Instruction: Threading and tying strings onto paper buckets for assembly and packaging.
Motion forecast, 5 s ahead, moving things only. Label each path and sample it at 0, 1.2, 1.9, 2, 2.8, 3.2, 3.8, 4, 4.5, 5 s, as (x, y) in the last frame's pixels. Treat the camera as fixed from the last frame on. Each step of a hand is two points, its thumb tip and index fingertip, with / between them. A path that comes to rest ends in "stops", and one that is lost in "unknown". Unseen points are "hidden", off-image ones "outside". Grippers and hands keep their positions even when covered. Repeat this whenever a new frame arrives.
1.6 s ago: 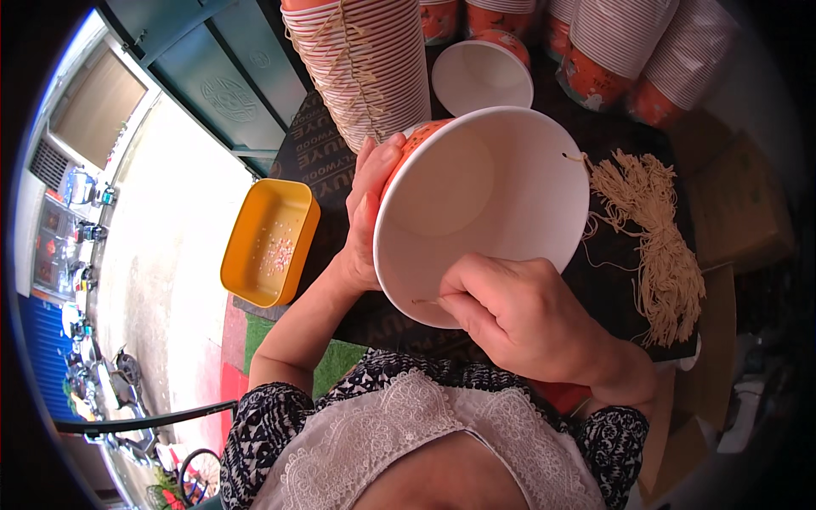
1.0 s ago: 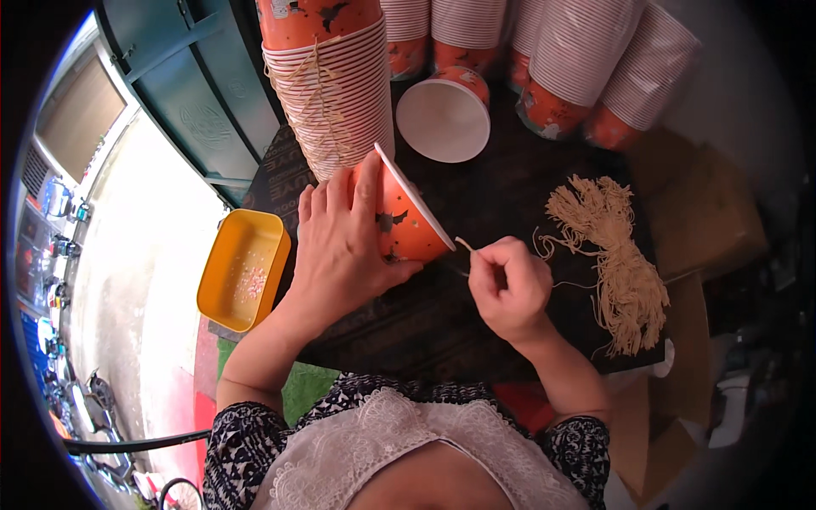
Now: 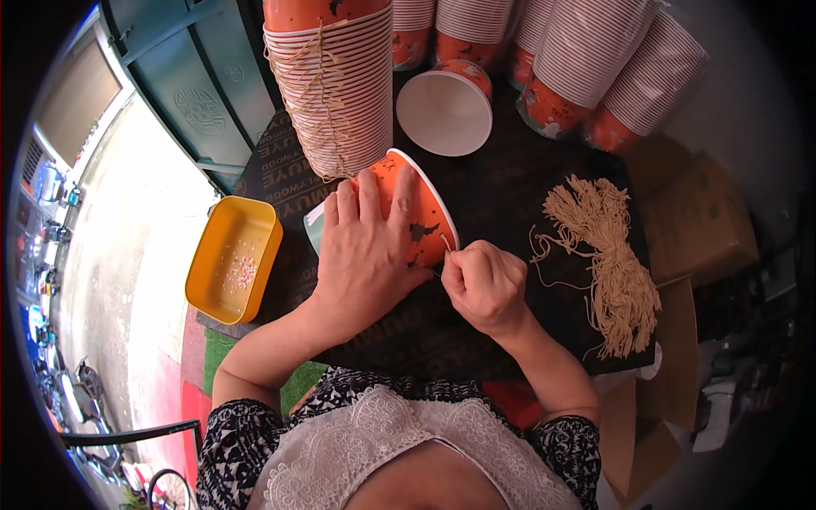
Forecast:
orange Halloween paper bucket: (414, 214) (409, 218) (413, 176) (416, 183) (399, 179) (404, 178) (410, 183) (408, 190) (406, 185) (403, 179)
beige handle string: (447, 246) (457, 246) (476, 199) (474, 204) (455, 222) (454, 233) (447, 232) stops
left hand: (422, 259)/(406, 166) (414, 233)/(405, 148) (405, 189)/(398, 183) (408, 203)/(402, 201) (442, 237)/(434, 230) (435, 241)/(432, 233) (398, 216)/(407, 209) (406, 223)/(418, 218) (411, 224)/(421, 214) (419, 223)/(433, 215)
right hand: (463, 250)/(463, 262) (467, 225)/(466, 234) (492, 201)/(483, 210) (489, 206)/(481, 216) (455, 243)/(457, 244) (449, 246)/(454, 242) (454, 239)/(463, 243) stops

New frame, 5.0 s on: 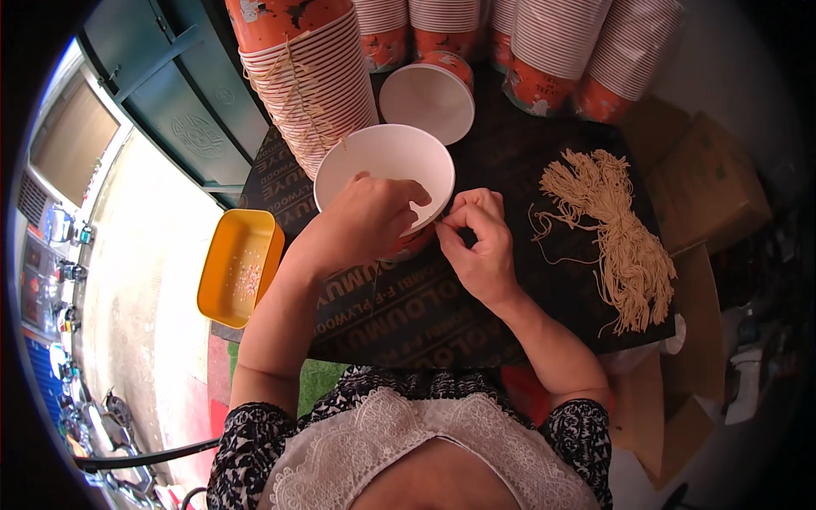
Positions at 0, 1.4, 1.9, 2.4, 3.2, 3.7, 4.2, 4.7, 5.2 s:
orange Halloween paper bucket: (386, 172) (410, 201) (406, 204) (397, 160) (426, 157) (412, 164) (420, 164) (428, 167) (431, 168)
beige handle string: (436, 223) (471, 219) (458, 258) (446, 216) (419, 197) (406, 208) (423, 213) (414, 235) (430, 238)
left hand: (407, 213)/(421, 204) (395, 220)/(399, 213) (391, 227)/(396, 224) (424, 220)/(422, 213) (430, 249)/(441, 235) (442, 264)/(451, 248) (400, 219)/(407, 232) (409, 220)/(414, 231) (402, 226)/(407, 239)
right hand: (442, 229)/(453, 232) (484, 189)/(487, 186) (476, 203)/(472, 202) (461, 210)/(452, 215) (446, 243)/(426, 229) (429, 210)/(420, 223) (434, 219)/(425, 236) (422, 241)/(417, 259) (456, 205)/(429, 228)

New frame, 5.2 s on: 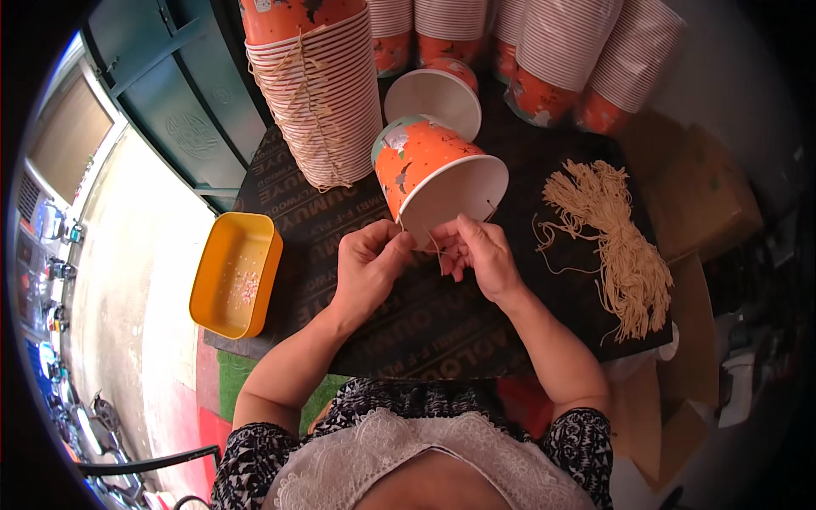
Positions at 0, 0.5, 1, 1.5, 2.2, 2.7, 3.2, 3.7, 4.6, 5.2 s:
orange Halloween paper bucket: (437, 176) (438, 174) (438, 175) (440, 174) (440, 172) (446, 172) (450, 167) (453, 167) (437, 175) (419, 185)
beige handle string: (435, 247) (416, 242) (422, 246) (425, 254) (423, 258) (426, 254) (424, 236) (421, 233) (417, 271) (408, 266)
left hand: (407, 234)/(411, 248) (422, 248)/(424, 261) (430, 264)/(427, 273) (429, 262)/(422, 271) (394, 207)/(389, 194) (400, 210)/(396, 206) (412, 193)/(410, 191) (414, 183)/(409, 178) (400, 240)/(399, 235) (408, 280)/(409, 279)
right hand: (462, 214)/(433, 237) (440, 238)/(428, 247) (440, 238)/(425, 248) (444, 232)/(438, 221) (424, 210)/(414, 192) (429, 210)/(421, 218) (437, 209)/(427, 219) (430, 211)/(422, 223) (426, 220)/(424, 231) (414, 248)/(409, 255)

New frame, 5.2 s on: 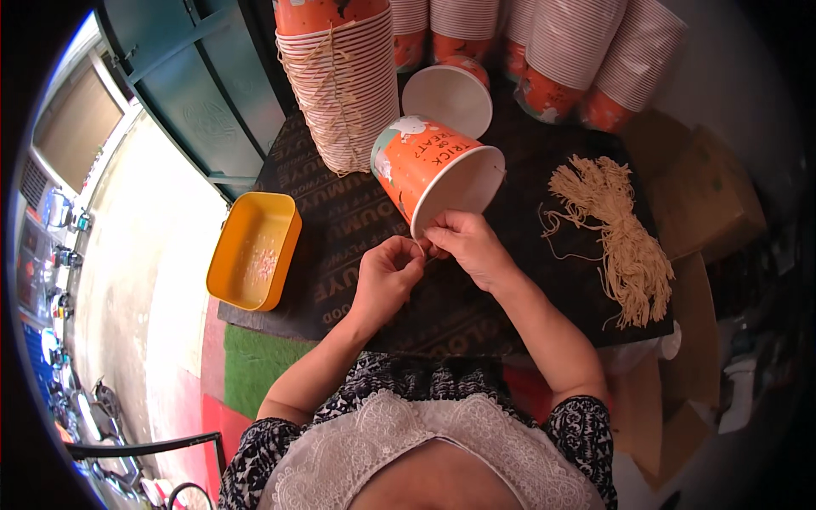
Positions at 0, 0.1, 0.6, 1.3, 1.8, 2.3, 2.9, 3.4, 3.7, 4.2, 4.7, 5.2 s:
orange Halloween paper bucket: (433, 171) (435, 168) (432, 167) (447, 163) (443, 164) (442, 166) (442, 169) (443, 169) (445, 166) (447, 164) (447, 161) (459, 154)
beige handle string: (421, 246) (427, 258) (418, 240) (439, 230) (430, 230) (429, 233) (427, 233) (488, 213) (492, 208) (495, 202) (493, 202) (508, 186)
left hand: (421, 259)/(421, 258) (421, 261)/(422, 257) (420, 262)/(421, 251) (424, 231)/(433, 238) (421, 233)/(430, 240) (422, 230)/(428, 237) (420, 244)/(422, 234) (412, 235)/(414, 233) (420, 230)/(422, 232) (430, 238)/(430, 230) (427, 235)/(424, 223) (416, 217)/(419, 207)
right hand: (427, 228)/(423, 235) (426, 229)/(422, 236) (428, 227)/(420, 232) (444, 223)/(439, 231) (437, 228)/(437, 243) (434, 236)/(431, 252) (434, 237)/(429, 255) (430, 235)/(432, 256) (435, 236)/(437, 257) (439, 237)/(439, 254) (438, 237)/(444, 245) (463, 215)/(461, 214)

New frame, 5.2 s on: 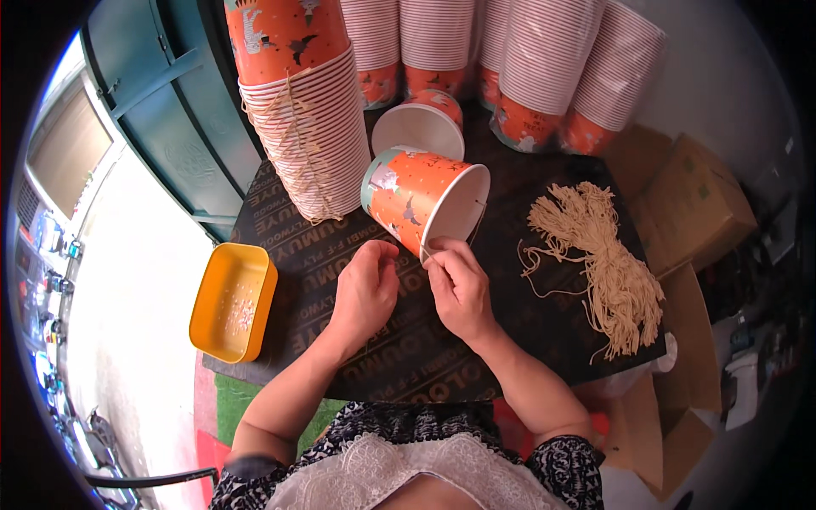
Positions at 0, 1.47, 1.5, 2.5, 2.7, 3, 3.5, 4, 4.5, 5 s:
orange Halloween paper bucket: (425, 200) (410, 211) stops
beige handle string: (477, 229) (467, 246) (467, 246) (465, 243) (467, 242) (465, 242) (464, 247) (465, 244) (459, 254) (452, 259)
left hand: (386, 266)/(389, 255) (390, 281)/(391, 279) (391, 279)/(391, 279) (396, 280)/(397, 291) (399, 279)/(398, 290) (398, 279)/(396, 291) (398, 283)/(396, 292) (401, 284)/(399, 285) (402, 290)/(399, 288) (387, 282)/(387, 282)
right hand: (431, 264)/(430, 262) (400, 271)/(397, 266) (400, 271)/(397, 267) (407, 285)/(408, 295) (410, 278)/(406, 292) (412, 279)/(407, 294) (406, 285)/(405, 296) (408, 282)/(409, 292) (408, 285)/(408, 294) (394, 282)/(392, 290)

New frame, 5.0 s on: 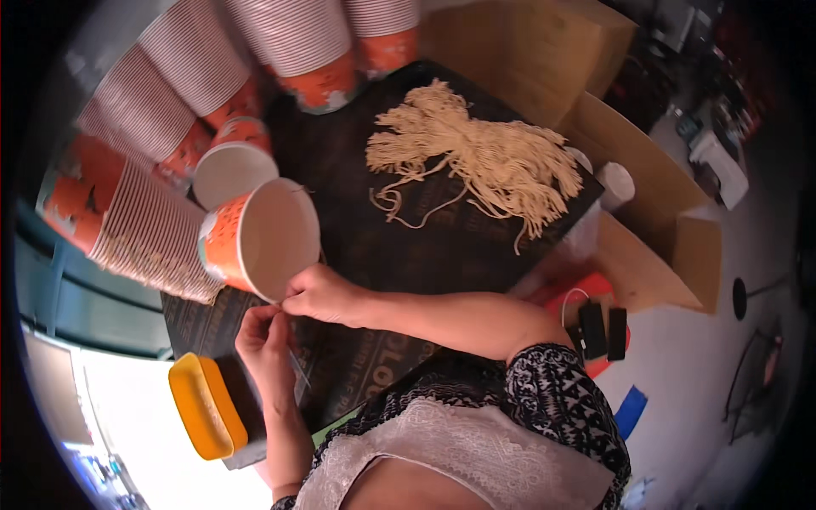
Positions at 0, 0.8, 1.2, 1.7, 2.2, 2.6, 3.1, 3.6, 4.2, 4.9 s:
beige handle string: (320, 252) (325, 258) (319, 270) (315, 276) (312, 275) (311, 276) (315, 276) (309, 278) (313, 278) (324, 262)
clear plastic bag: (580, 238) (580, 238) (591, 220) (558, 235) (560, 231) (552, 233) (558, 245) (599, 235) (570, 246) hidden
left hand: (280, 311)/(280, 312) (260, 300)/(267, 311) (275, 295)/(283, 300) (270, 292)/(277, 292) (268, 290)/(274, 291) (268, 290)/(275, 293) (270, 288)/(277, 291) (267, 289)/(273, 289) (270, 289)/(276, 290) (285, 295)/(289, 297)
right hand: (287, 307)/(292, 314) (315, 334)/(311, 324) (617, 185)/(615, 179) (575, 218)/(578, 227) (566, 230)/(572, 228) (558, 234)/(560, 227) (575, 202)/(571, 197) (640, 229)/(642, 221) (599, 227)/(598, 225) (609, 145)/(604, 128)

